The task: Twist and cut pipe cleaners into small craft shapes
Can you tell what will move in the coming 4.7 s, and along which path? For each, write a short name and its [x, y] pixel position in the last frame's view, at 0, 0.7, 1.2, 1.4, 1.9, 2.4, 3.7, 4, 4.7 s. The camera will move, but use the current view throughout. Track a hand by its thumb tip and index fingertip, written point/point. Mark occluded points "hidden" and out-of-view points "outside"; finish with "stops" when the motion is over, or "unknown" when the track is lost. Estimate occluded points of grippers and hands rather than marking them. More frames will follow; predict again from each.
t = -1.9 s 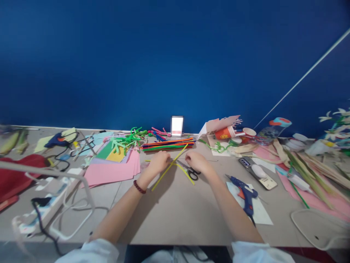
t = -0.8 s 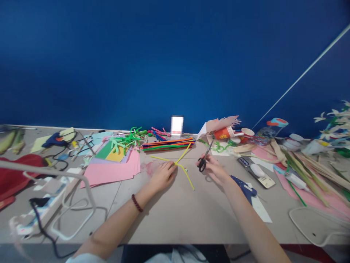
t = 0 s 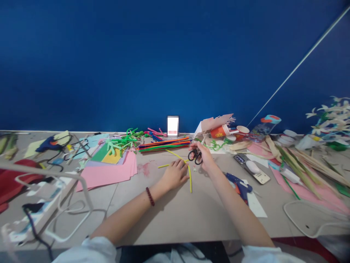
crossed yellow pipe cleaners: [186, 163] [179, 164] stops
black-handled scissors: [196, 154] [183, 156] [183, 156] [183, 156] [186, 156] [184, 156] hidden [182, 154] [183, 155]
left hand: [188, 177]/[189, 165] [180, 179]/[181, 169] stops
right hand: [197, 141]/[192, 146] [180, 148]/[180, 158] [180, 148]/[179, 158] [179, 147]/[180, 157] [184, 145]/[185, 152] [180, 147]/[182, 155] unknown

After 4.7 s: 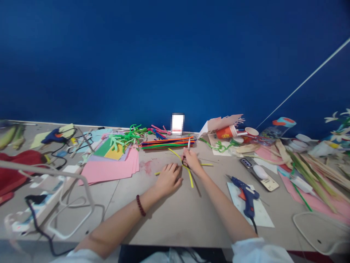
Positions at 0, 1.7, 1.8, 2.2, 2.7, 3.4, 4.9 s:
crossed yellow pipe cleaners: [183, 164] [182, 167] [182, 167] [184, 165] [178, 158] [177, 156] [190, 152]
black-handled scissors: [186, 155] [188, 153] [200, 160] stops
left hand: [181, 179]/[183, 169] [174, 168]/[177, 168] [174, 168]/[177, 168] [172, 170]/[177, 167] [172, 163]/[177, 169] [174, 164]/[173, 170] [181, 180]/[177, 186]
right hand: [182, 147]/[184, 156] [182, 158]/[188, 164] [180, 164]/[186, 168] [181, 165]/[185, 167] [174, 157]/[178, 161] [174, 154]/[178, 156] [190, 145]/[192, 147]

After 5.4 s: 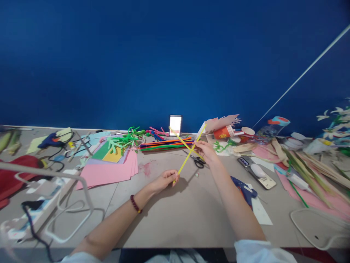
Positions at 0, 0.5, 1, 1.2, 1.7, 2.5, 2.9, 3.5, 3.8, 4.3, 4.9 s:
crossed yellow pipe cleaners: [191, 150] [194, 151] [198, 153] [210, 152] [189, 159] [176, 170] [174, 169] [170, 163] stops
left hand: [179, 174]/[175, 182] [180, 173]/[175, 182] [179, 174]/[175, 185] [182, 181]/[176, 190] [183, 178]/[183, 169] [178, 170]/[176, 178] [175, 168]/[173, 178] [169, 161]/[172, 168] [169, 162]/[168, 164] stops
right hand: [193, 142]/[195, 144] [198, 140]/[200, 141] [208, 136]/[210, 137] [218, 135]/[219, 136] [195, 139]/[197, 142] [180, 147]/[183, 151] [176, 152]/[177, 152] [173, 166]/[174, 165] [174, 165]/[174, 165] [170, 164]/[171, 164] [170, 161]/[172, 163]

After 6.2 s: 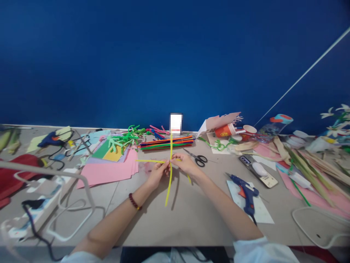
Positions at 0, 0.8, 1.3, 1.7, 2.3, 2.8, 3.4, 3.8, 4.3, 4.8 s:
left hand: [170, 161]/[169, 168] [170, 161]/[169, 170] [170, 162]/[168, 170] [171, 163]/[169, 167] [175, 167]/[172, 170] [174, 165]/[171, 169] [176, 168]/[177, 172] [174, 167]/[175, 165] [177, 169]/[176, 168] [179, 169]/[177, 170]
right hand: [169, 160]/[171, 161] [169, 162]/[172, 164] [171, 167]/[173, 168] [171, 160]/[174, 163] [170, 163]/[172, 163] stops

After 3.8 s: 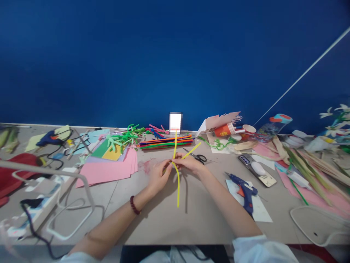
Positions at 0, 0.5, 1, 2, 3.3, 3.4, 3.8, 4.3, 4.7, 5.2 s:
left hand: [173, 166]/[175, 164] [177, 168]/[175, 167] [178, 168]/[176, 170] [175, 166]/[174, 172] [169, 162]/[167, 169] [169, 161]/[169, 167] [170, 163]/[171, 168] [173, 167]/[171, 171] [173, 172]/[172, 174] [176, 169]/[175, 170]
right hand: [171, 161]/[173, 161] [170, 162]/[174, 162] [172, 162]/[174, 163] [174, 166]/[174, 165] [171, 163]/[168, 163] [172, 161]/[169, 162] [172, 164]/[169, 164] [174, 163]/[174, 166] [175, 167]/[177, 170] [175, 166]/[176, 166]

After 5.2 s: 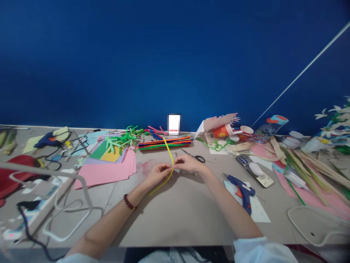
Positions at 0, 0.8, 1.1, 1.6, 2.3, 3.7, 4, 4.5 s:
left hand: [174, 170]/[173, 171] [172, 173]/[173, 175] [173, 173]/[173, 177] [171, 170]/[169, 176] [166, 162]/[164, 161] [177, 172]/[176, 173] [175, 169]/[175, 173] [172, 165]/[171, 175]

